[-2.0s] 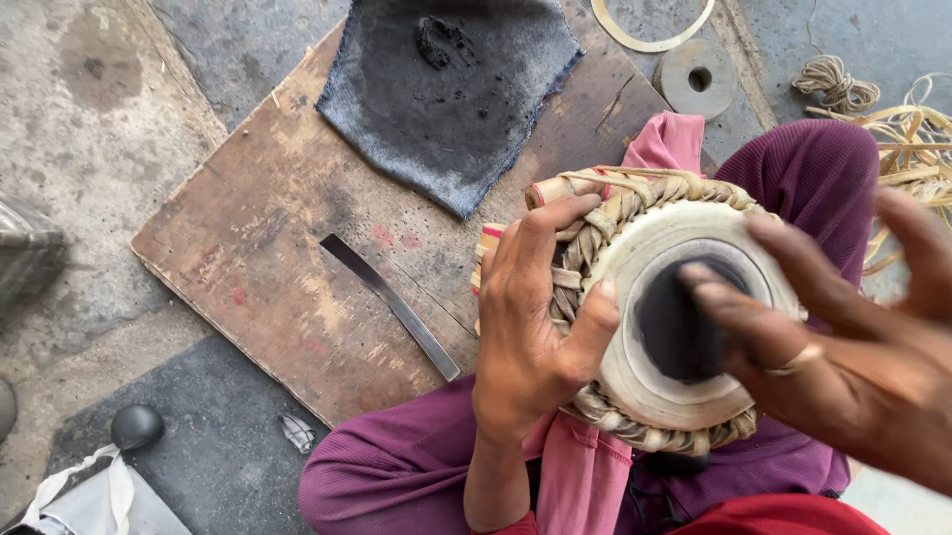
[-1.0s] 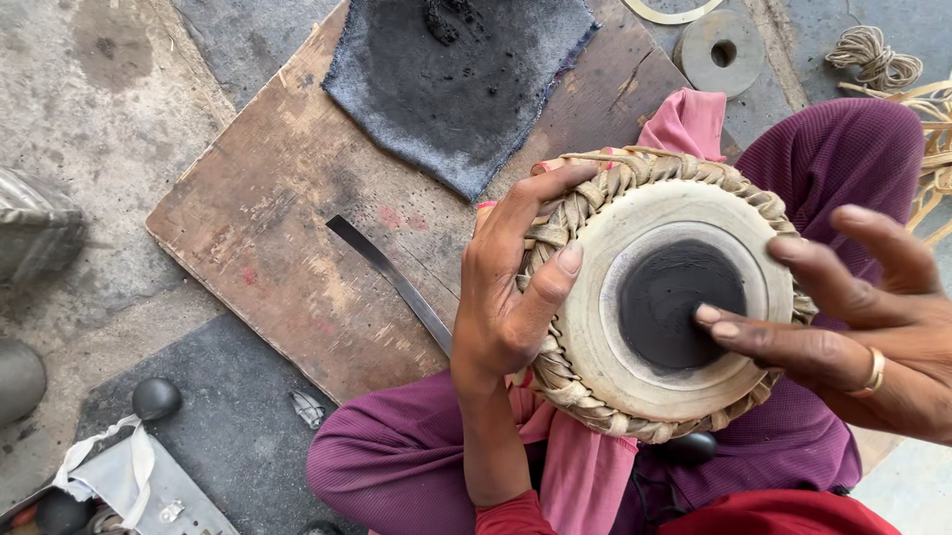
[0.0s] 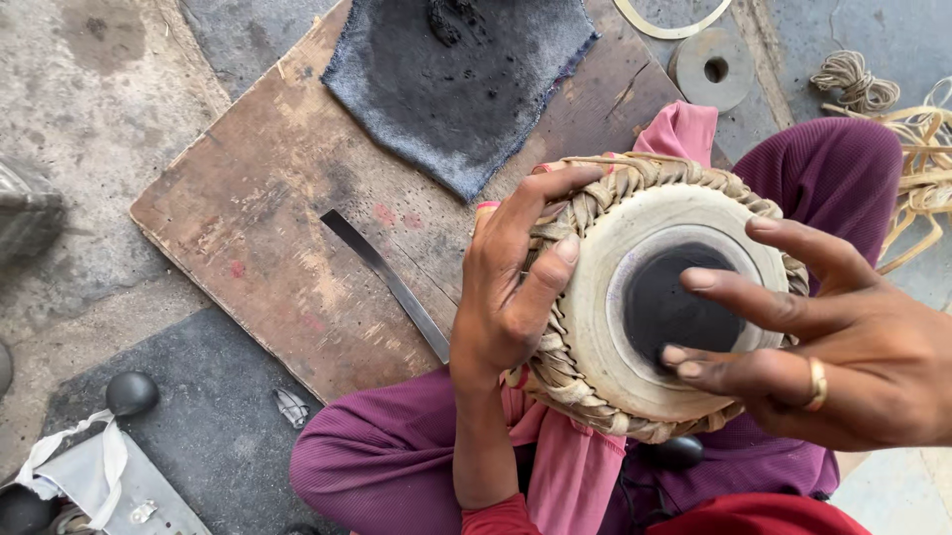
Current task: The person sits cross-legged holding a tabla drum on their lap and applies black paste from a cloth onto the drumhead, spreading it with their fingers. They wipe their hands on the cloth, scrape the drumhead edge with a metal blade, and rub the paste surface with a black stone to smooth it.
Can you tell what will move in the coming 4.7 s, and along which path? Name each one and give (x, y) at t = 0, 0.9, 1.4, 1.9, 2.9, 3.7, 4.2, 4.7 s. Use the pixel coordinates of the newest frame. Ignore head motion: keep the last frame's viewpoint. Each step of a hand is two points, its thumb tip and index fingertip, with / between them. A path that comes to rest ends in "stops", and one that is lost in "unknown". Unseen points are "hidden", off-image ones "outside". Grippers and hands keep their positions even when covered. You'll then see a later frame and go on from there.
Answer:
right hand: (750, 389)/(708, 375) (731, 367)/(683, 331) (742, 376)/(712, 326) (739, 315)/(726, 272) (737, 309)/(799, 246) (732, 361)/(691, 333) (743, 342)/(703, 298) (725, 344)/(687, 302)

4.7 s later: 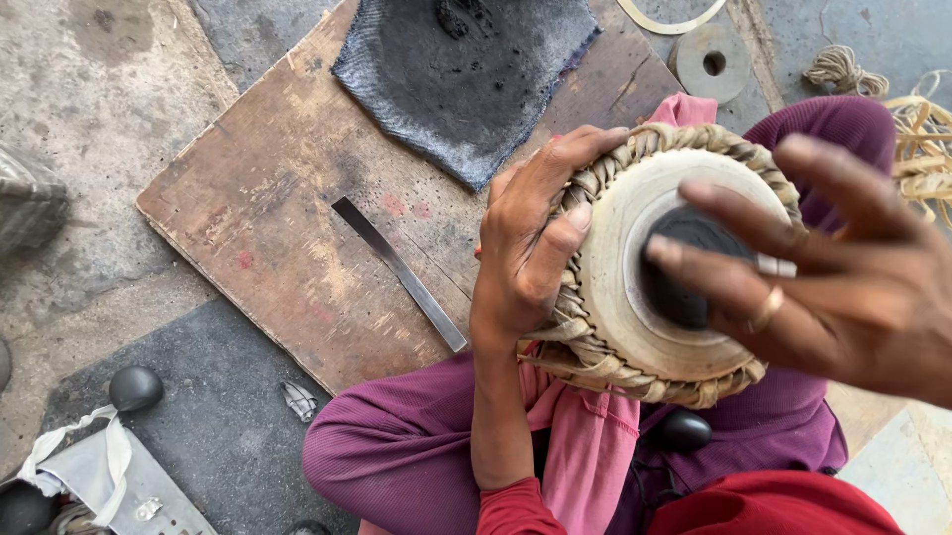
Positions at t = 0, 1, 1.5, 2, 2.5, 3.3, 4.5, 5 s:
tabla drum with woven rim: (677, 267) (682, 268) (681, 268) (686, 267) (661, 261) (652, 264) stops
thin metal scraper blade: (403, 270) (403, 270) (403, 270) (403, 270) (403, 270) (355, 223) (932, 330) outside
left hand: (582, 220)/(606, 147) (578, 222)/(597, 166) (566, 227)/(556, 155) (562, 234)/(558, 170) (483, 199)/(493, 151) (395, 265)/(364, 276) (841, 386)/(746, 377) (869, 439)/(752, 375)
right hand: (738, 317)/(701, 273) (752, 340)/(733, 288) (778, 341)/(753, 281) (784, 433)/(838, 354) (767, 442)/(921, 322) (655, 352)/(662, 310) outside/(903, 296) outside

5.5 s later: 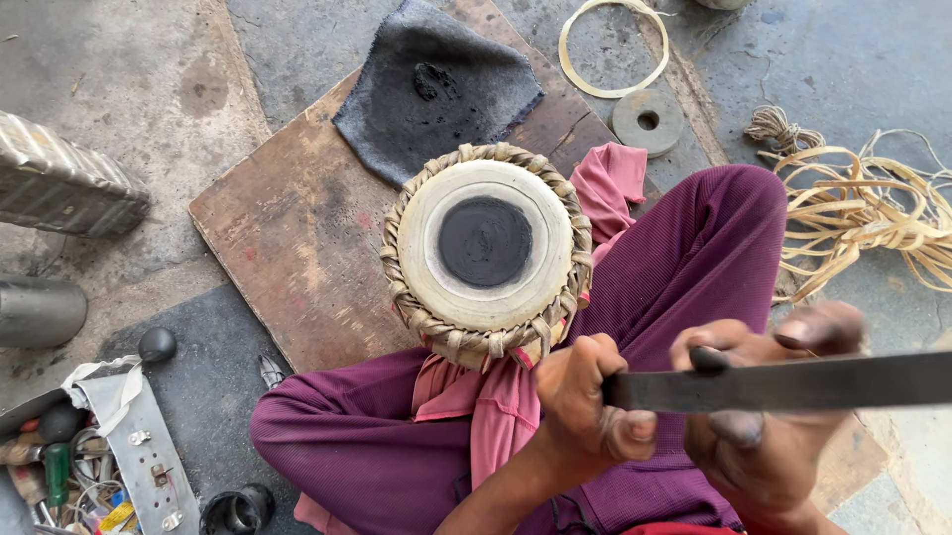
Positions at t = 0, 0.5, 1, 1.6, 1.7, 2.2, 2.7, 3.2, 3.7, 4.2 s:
thin metal scraper blade: (781, 386) (729, 395) (582, 427) (479, 358) (454, 371) (441, 402) (541, 367) (491, 200) (501, 277) (483, 222)
left hand: (651, 415)/(611, 377) (617, 422)/(577, 377) (591, 428)/(524, 441) (433, 418)/(401, 437) (406, 440)/(380, 453) (398, 472)/(395, 494) (506, 409)/(471, 385) (421, 302)/(405, 263) (401, 368)/(405, 316) (390, 307)/(397, 260)
right hand: (729, 388)/(780, 318) (750, 422)/(650, 321) (613, 440)/(594, 396) (491, 77)/(468, 67) (458, 63)/(417, 60) (553, 76)/(536, 54) (621, 327)/(607, 319) (617, 238)/(607, 202) (613, 303)/(583, 268) (620, 265)/(569, 222)

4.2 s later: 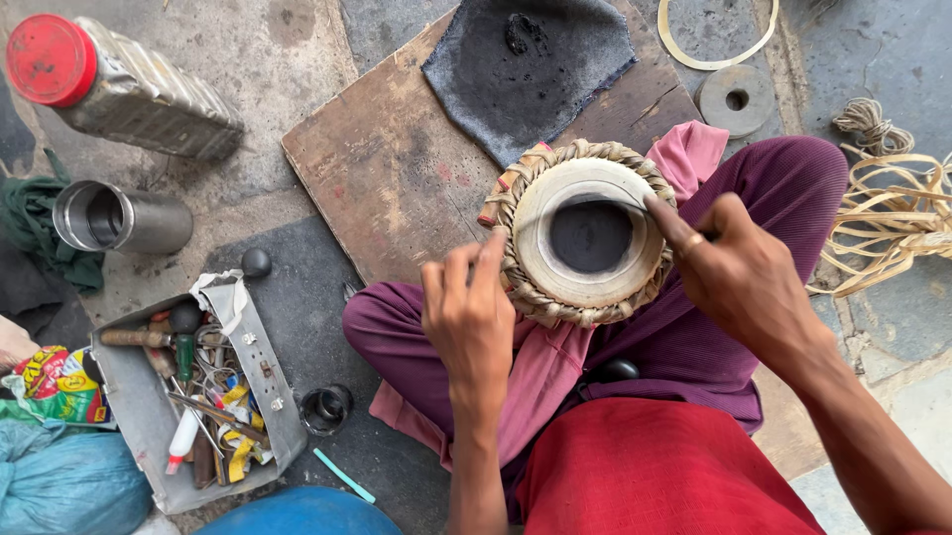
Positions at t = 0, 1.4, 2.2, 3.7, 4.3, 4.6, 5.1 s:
thin metal scraper blade: (580, 201) (571, 203) (585, 246) (599, 269) (606, 264) (580, 187) (591, 251)
left hand: (485, 264)/(499, 227) (494, 294)/(508, 249) (520, 347)/(535, 292) (494, 290)/(529, 261) (500, 312)/(531, 275) (494, 255)/(515, 214) (504, 325)/(522, 285)
right hand: (692, 250)/(655, 207) (695, 239)/(648, 208) (704, 249)/(651, 225) (697, 330)/(672, 277) (700, 302)/(675, 263) (694, 244)/(674, 205) (693, 259)/(661, 230)

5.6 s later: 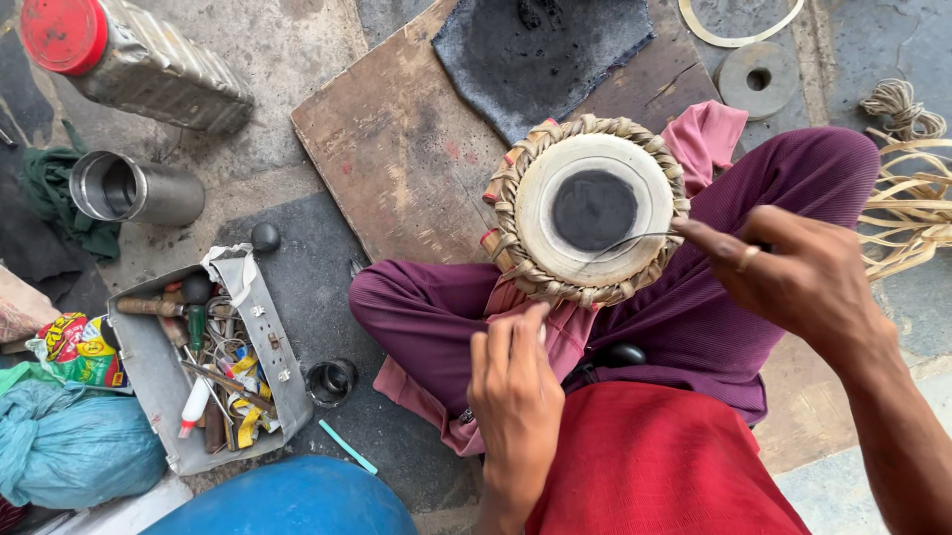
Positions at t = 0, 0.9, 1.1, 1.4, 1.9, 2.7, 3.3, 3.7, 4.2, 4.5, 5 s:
thin metal scraper blade: (610, 248) (775, 128) (764, 139) (624, 180) (355, 297) (381, 303) (386, 303) (391, 289) (450, 208) (478, 181) (466, 182)
left hand: (537, 330)/(541, 302) (665, 313)/(663, 293) (664, 325)/(665, 303) (610, 305)/(615, 288) (397, 332)/(387, 326) (407, 347)/(406, 340) (414, 345)/(409, 340) (412, 335)/(410, 329) (458, 275)/(452, 266) (484, 245)/(473, 239) (580, 132)/(572, 111)
right hand: (705, 243)/(674, 217) (725, 233)/(700, 214) (755, 192)/(731, 172) (749, 116)/(728, 93) (580, 33)/(553, 24) outside outside (558, 55)/(548, 18) (720, 122)/(713, 83) (611, 294)/(595, 236) (614, 278)/(607, 220)

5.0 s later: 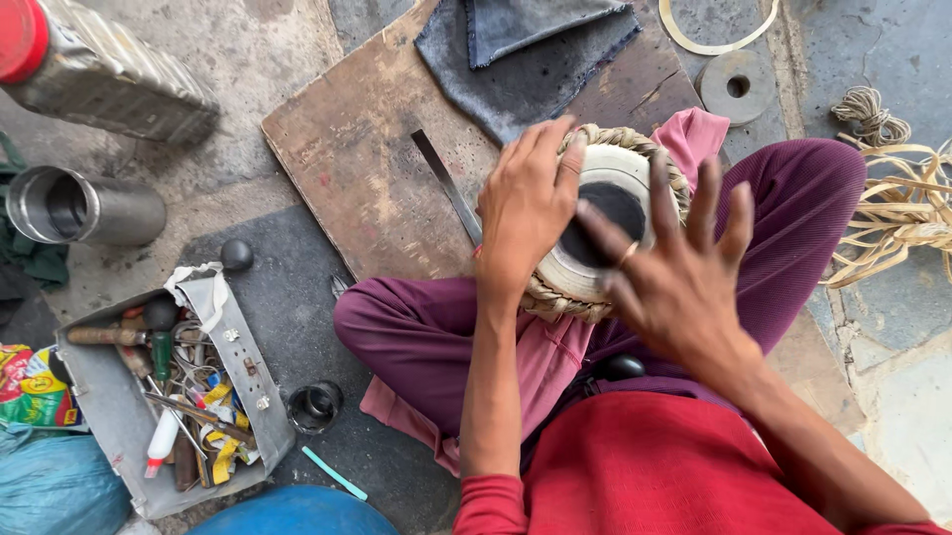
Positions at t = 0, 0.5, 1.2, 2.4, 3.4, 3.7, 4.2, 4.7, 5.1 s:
left hand: (575, 141)/(564, 119) (566, 139)/(564, 127) (565, 134)/(563, 124) (556, 129)/(565, 122) stops
right hand: (611, 289)/(601, 230) (604, 274)/(601, 214) (591, 299)/(595, 225) (603, 277)/(607, 208) (589, 277)/(608, 208) (586, 264)/(584, 202) (577, 273)/(574, 211) (569, 284)/(570, 218) (580, 289)/(595, 214)

